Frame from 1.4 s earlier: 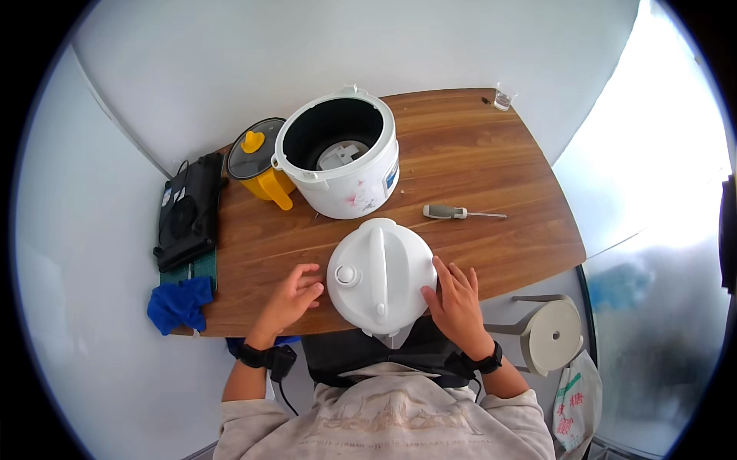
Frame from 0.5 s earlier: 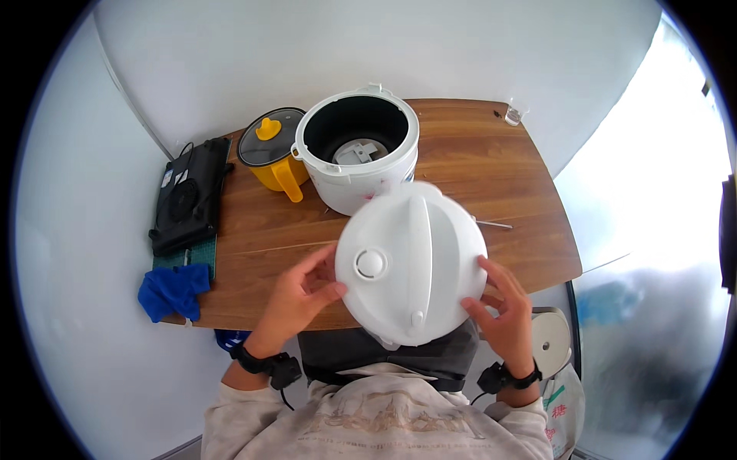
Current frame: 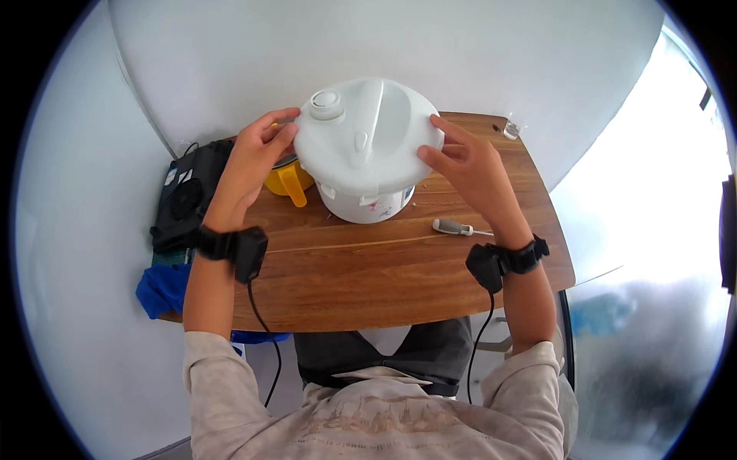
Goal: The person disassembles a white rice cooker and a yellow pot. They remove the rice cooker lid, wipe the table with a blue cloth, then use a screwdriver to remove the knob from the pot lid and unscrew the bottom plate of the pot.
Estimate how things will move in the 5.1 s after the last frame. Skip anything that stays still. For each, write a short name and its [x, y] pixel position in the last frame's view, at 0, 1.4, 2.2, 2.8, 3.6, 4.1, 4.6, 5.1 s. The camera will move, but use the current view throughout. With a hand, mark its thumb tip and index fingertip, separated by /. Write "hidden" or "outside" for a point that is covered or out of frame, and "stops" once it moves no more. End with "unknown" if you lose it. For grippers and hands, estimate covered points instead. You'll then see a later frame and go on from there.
white rice cooker lid: [368, 135] [359, 128] [361, 128] [361, 124] [354, 131] [371, 218] [392, 174] [390, 167]
small white steam valve: [326, 102] [320, 108] [322, 107] [323, 102] [315, 110] [337, 257] [299, 360] [289, 307]
left hand: [295, 124]/[301, 114] [310, 123]/[306, 122] [312, 126]/[307, 125] [313, 121]/[303, 110] [283, 107]/[290, 72] [307, 247]/[331, 186] [237, 309]/[221, 290] [293, 365]/[293, 361]
right hand: [417, 153]/[434, 125] [394, 135]/[409, 118] [397, 138]/[409, 119] [398, 140]/[413, 117] [458, 130]/[483, 87] [423, 249]/[406, 201] [448, 210]/[449, 170] [461, 169]/[452, 146]

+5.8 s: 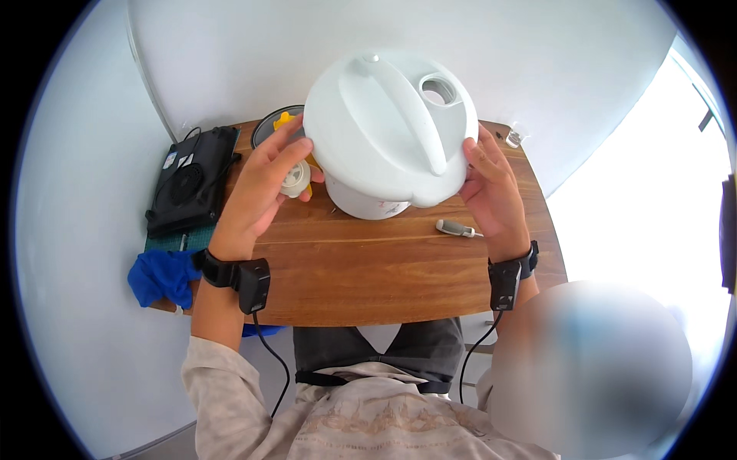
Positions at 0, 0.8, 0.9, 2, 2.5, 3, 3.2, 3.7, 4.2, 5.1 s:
white rice cooker lid: [390, 127] [376, 114] [376, 115] [375, 122] [376, 122] [371, 123] [369, 123] [369, 123] [372, 124] [394, 90]
small white steam valve: [295, 178] [292, 122] [293, 123] [307, 116] [302, 128] [299, 130] [291, 116] [340, 95] [313, 102] [346, 132]
left hand: [311, 137]/[311, 118] [324, 95]/[316, 98] [324, 94]/[316, 97] [333, 95]/[330, 95] [329, 95]/[327, 101] [315, 100]/[320, 112] [294, 90]/[301, 96] [353, 88]/[339, 77] [322, 92]/[316, 90] [356, 142]/[351, 123]
right hand: [470, 137]/[459, 121] [421, 129]/[431, 121] [418, 131]/[428, 120] [397, 151]/[437, 139] [399, 154]/[437, 137] [402, 113]/[421, 96] [389, 94]/[401, 81] [371, 105]/[367, 69] [392, 102]/[368, 96] [425, 80]/[409, 63]

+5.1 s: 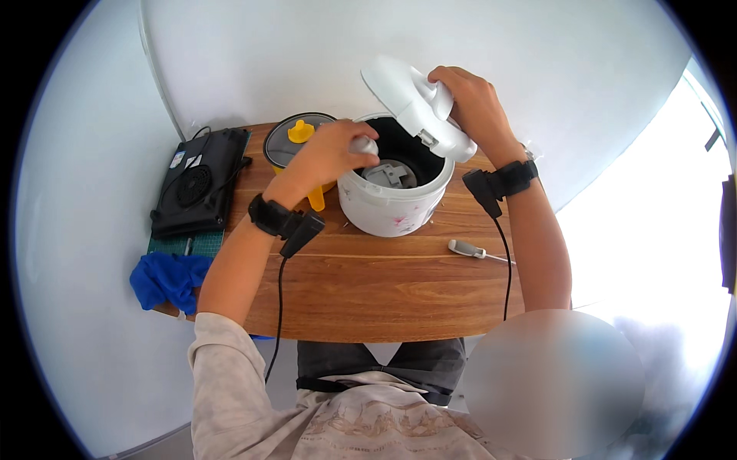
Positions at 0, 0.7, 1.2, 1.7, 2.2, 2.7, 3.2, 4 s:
white rice cooker lid: [417, 107] [405, 130] [393, 136] [390, 141] [398, 139] [410, 123] [420, 103] [421, 98]
white floral rice cooker body: [394, 184] [394, 184] [394, 184] [394, 184] [394, 204] [406, 180] [414, 155] [412, 146]
left hand: [375, 160]/[370, 139] [339, 151]/[345, 142] [344, 141]/[338, 138] [349, 146]/[333, 138] [348, 169]/[344, 161] [367, 150]/[364, 144] [385, 137]/[376, 126] [342, 231]/[340, 225]
right hand: [449, 99]/[435, 80] [436, 110]/[419, 100] [418, 113]/[405, 109] [411, 120]/[395, 104] [446, 197]/[449, 175] [443, 173]/[453, 152] [449, 152]/[458, 137] [441, 204]/[442, 202]

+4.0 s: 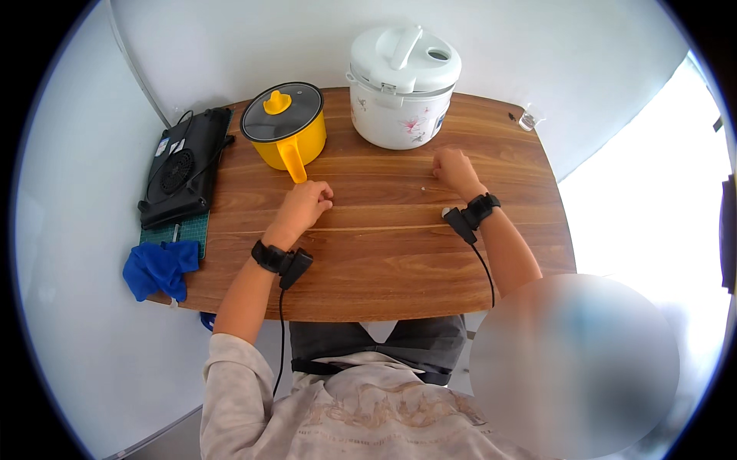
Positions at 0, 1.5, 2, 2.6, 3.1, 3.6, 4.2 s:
blue cloth: [159, 269] [159, 269] [159, 269] [171, 263] [160, 270] [250, 246] [347, 237]
grey-handled screwdriver: [447, 213] [447, 213] [447, 213] [447, 213] [447, 213] [463, 220] [492, 239]
small metal screw: hidden [291, 226] hidden hidden [236, 202] stops
left hand: [329, 203]/[326, 197] [282, 224]/[292, 220] [225, 228]/[232, 228] [161, 265]/[140, 254] [133, 278]/[121, 263] [256, 245]/[242, 216] [381, 273]/[378, 234]
right hand: [436, 170]/[437, 168] [290, 226]/[285, 219] [256, 213]/[253, 210] [244, 201]/[239, 196] [368, 209]/[363, 189] [467, 233]/[471, 206] [498, 250]/[500, 238]

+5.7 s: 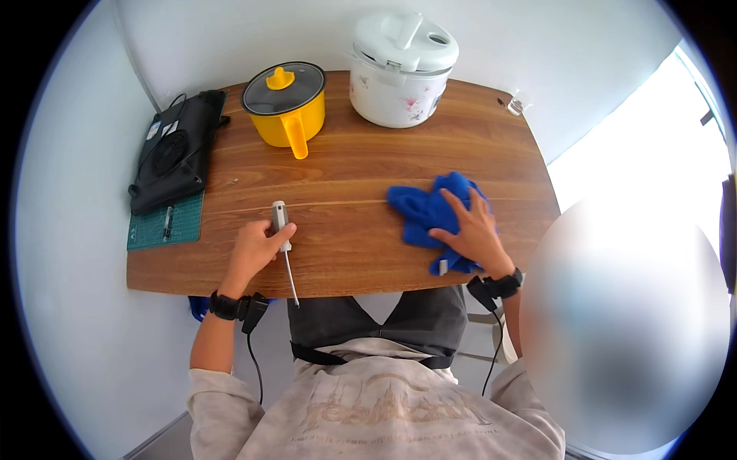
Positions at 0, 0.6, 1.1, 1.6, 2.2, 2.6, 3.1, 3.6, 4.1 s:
blue cloth: [443, 219] [347, 152] [383, 160] [549, 206] [371, 253] [524, 241] [396, 233] [396, 277] [525, 201]
grey-handled screwdriver: [282, 233] [289, 240] [280, 239] [277, 236] [284, 227] [316, 232] [273, 219] [259, 234] [325, 220]
left hand: [293, 227]/[282, 240] [299, 237]/[281, 248] [289, 234]/[281, 243] [287, 232]/[281, 240] [294, 217]/[290, 230] [327, 227]/[317, 236] [283, 210]/[275, 221] [268, 224]/[263, 232] [337, 214]/[328, 221]
right hand: [433, 233]/[446, 191] [334, 161]/[331, 132] [370, 160]/[371, 139] [552, 203]/[563, 197] [341, 270]/[338, 235] [524, 248]/[535, 227] [379, 242]/[381, 212] [396, 287]/[373, 269] [525, 197]/[536, 175]

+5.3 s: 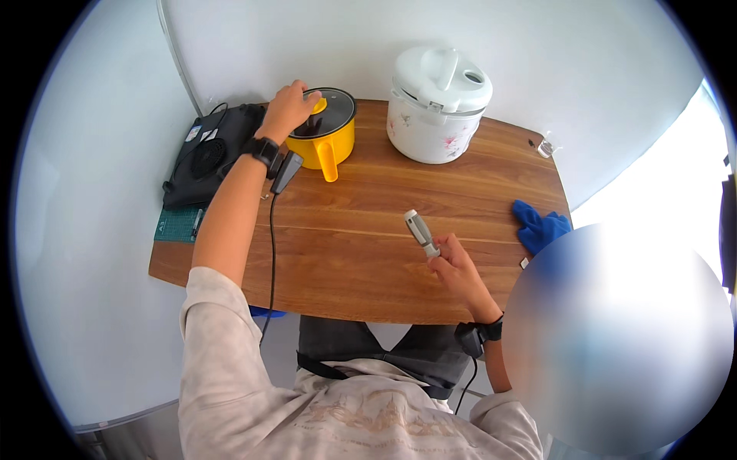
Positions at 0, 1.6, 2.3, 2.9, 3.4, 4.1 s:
grey-handled screwdriver: [425, 239] [494, 248] [518, 231] [514, 233] [515, 234] [463, 234]
glass pot lid with yellow knob: [319, 112] [424, 251] [471, 219] [470, 219] [471, 220] [409, 240]
left hand: [315, 94]/[303, 93] [403, 239]/[415, 232] [317, 171]/[321, 167] [319, 152]/[324, 151] [337, 191]/[336, 187] [397, 215]/[396, 219]
right hand: [430, 259]/[431, 246] [472, 247]/[466, 248] [501, 231]/[502, 233] [500, 230]/[499, 237] [498, 233]/[496, 233] [446, 241]/[443, 236]

